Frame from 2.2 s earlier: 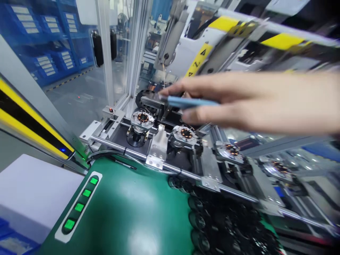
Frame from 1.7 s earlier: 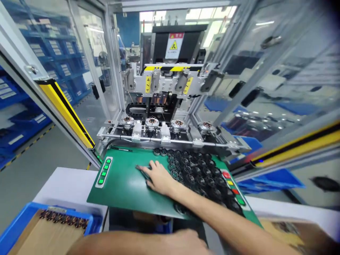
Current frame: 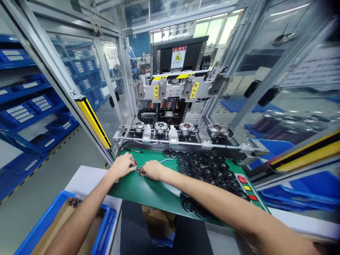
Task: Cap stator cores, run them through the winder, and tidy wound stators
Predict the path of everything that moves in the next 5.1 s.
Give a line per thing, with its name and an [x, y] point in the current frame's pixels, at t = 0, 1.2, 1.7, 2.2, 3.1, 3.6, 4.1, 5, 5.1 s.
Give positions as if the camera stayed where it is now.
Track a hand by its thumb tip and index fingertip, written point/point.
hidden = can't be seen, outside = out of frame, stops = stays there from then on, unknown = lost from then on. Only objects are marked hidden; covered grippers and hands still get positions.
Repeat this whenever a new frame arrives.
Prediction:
copper-wound stator: [186, 126] [186, 124] [187, 125] [187, 126] [133, 178] stops
copper-wound stator: [217, 128] [218, 126] [230, 159] [233, 222] [146, 177] stops
black-capped bare stator core: hidden hidden hidden hidden hidden [200, 176] [210, 190] [142, 197] [141, 197]
black-capped bare stator core: hidden hidden hidden hidden hidden [216, 182] [231, 190] [159, 199] [158, 199]
left hand: [137, 169]/[133, 170] [192, 131]/[186, 126] [192, 131]/[186, 127] [198, 131]/[187, 134] [142, 180]/[140, 176] [203, 184]/[204, 180] [214, 198]/[196, 183] [146, 201]/[144, 193] [144, 199]/[141, 192]
right hand: [144, 181]/[144, 174] [215, 132]/[217, 131] [238, 167]/[245, 173] [244, 234]/[241, 234] [188, 185]/[185, 178] [213, 186]/[212, 185] [226, 196]/[233, 188] [157, 205]/[158, 197] [157, 203]/[160, 196]

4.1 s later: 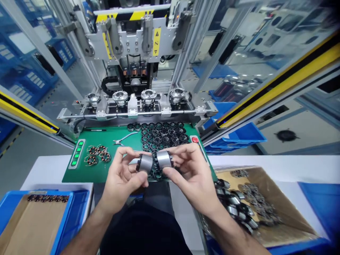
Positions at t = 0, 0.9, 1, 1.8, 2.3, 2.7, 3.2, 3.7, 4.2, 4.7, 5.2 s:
black-capped bare stator core: [145, 163] [101, 178] [99, 179] [99, 179] [83, 93] [90, 95] [93, 96] [97, 98] [94, 99] [93, 96] [93, 96]
black-capped bare stator core: [164, 159] [120, 174] [119, 175] [118, 173] [119, 88] [122, 93] [123, 93] [120, 98] [118, 96] [121, 94] [121, 94]
black-capped bare stator core: hidden hidden hidden hidden hidden hidden hidden hidden hidden [153, 138] [143, 144]
left hand: [148, 171]/[136, 158] [105, 181]/[102, 174] [101, 180]/[99, 174] [100, 178]/[99, 171] [87, 100]/[82, 89] [90, 101]/[90, 93] [90, 100]/[94, 93] [92, 100]/[95, 93] [94, 107]/[94, 96] [154, 143]/[155, 138] [148, 149]/[141, 144]
right hand: [161, 165]/[170, 155] [116, 181]/[117, 174] [115, 180]/[117, 173] [114, 176]/[113, 171] [117, 94]/[113, 86] [122, 98]/[117, 92] [120, 99]/[118, 93] [121, 105]/[117, 95] [121, 102]/[115, 94] [167, 143]/[168, 140] [166, 149]/[171, 143]

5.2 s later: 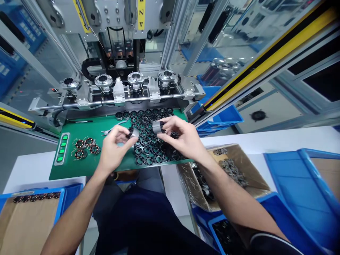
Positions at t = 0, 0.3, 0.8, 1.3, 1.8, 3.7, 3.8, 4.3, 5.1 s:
black-capped bare stator core: [133, 133] [104, 162] [94, 167] [87, 171] [90, 172] [139, 78] [138, 75] [135, 78] [135, 78]
black-capped bare stator core: [158, 127] [147, 150] [111, 164] [110, 162] [108, 167] [166, 75] stops
left hand: [138, 138]/[131, 133] [108, 168]/[101, 153] [95, 169]/[92, 162] [87, 173]/[86, 165] [91, 172]/[88, 165] [140, 87]/[142, 71] [144, 91]/[142, 74] [71, 88]/[68, 79] [78, 123]/[73, 110]
right hand: [156, 136]/[161, 130] [142, 164]/[148, 144] [109, 170]/[106, 163] [107, 168]/[105, 161] [104, 172]/[103, 164] [168, 84]/[165, 66] [169, 89]/[164, 70] [168, 87]/[164, 74] [132, 83]/[132, 70]

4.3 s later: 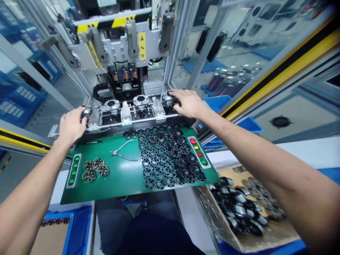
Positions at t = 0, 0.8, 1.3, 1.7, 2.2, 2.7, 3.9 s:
copper-wound stator: [89, 175] [90, 177] [90, 178] [81, 186] [147, 245] [156, 239] [152, 238]
left hand: [83, 115]/[81, 107] [88, 150]/[85, 137] [93, 181]/[80, 178] [86, 184]/[66, 188] [148, 246]/[133, 232] [144, 247]/[151, 254] [146, 231]/[146, 236]
right hand: [173, 106]/[167, 94] [137, 106]/[137, 94] [197, 142]/[193, 132] [200, 162]/[201, 159] outside/[154, 223] [153, 249]/[148, 227] [149, 246]/[147, 222]

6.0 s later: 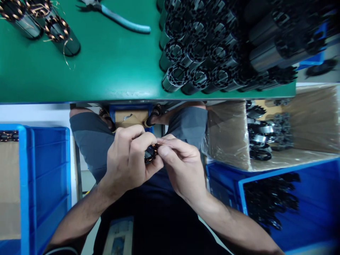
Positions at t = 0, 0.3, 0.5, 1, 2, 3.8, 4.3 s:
copper-wound stator: [151, 152] [140, 149] [152, 161] [159, 168] [163, 167] [114, 66] [114, 66]
copper-wound stator: [62, 35] [62, 35] [62, 35] [62, 35] [62, 35] [56, 55] [156, 141]
left hand: [163, 150]/[158, 141] [155, 154]/[161, 149] [156, 146]/[160, 156] [167, 179]/[168, 166] [156, 175]/[166, 183] [78, 64]/[19, 39] [137, 157]/[141, 153]
right hand: [155, 149]/[153, 144] [152, 153]/[156, 152] [161, 163]/[166, 164] [174, 184]/[179, 186] [164, 181]/[172, 181] unknown

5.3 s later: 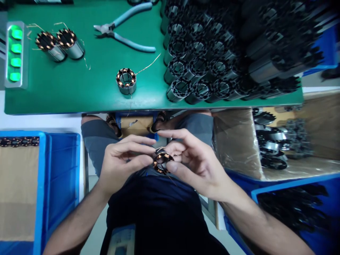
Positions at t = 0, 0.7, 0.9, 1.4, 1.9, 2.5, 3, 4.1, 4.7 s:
copper-wound stator: [163, 162] [154, 167] [155, 170] [147, 159] [148, 163] [160, 163] [159, 172] [164, 169] [165, 171]
left hand: [152, 156]/[150, 154] [163, 182]/[149, 140] [159, 171]/[158, 153] [160, 159]/[149, 150] [166, 161]/[152, 153] [153, 154]/[156, 161] [170, 186]/[170, 169] [164, 174]/[167, 161] [164, 178]/[168, 161]
right hand: [163, 164]/[158, 136] [152, 170]/[146, 137] [153, 164]/[158, 159] [157, 165]/[162, 166] [152, 163]/[152, 154] [170, 171]/[173, 174] [183, 183]/[180, 173] [179, 176]/[203, 185] [181, 178]/[200, 194]

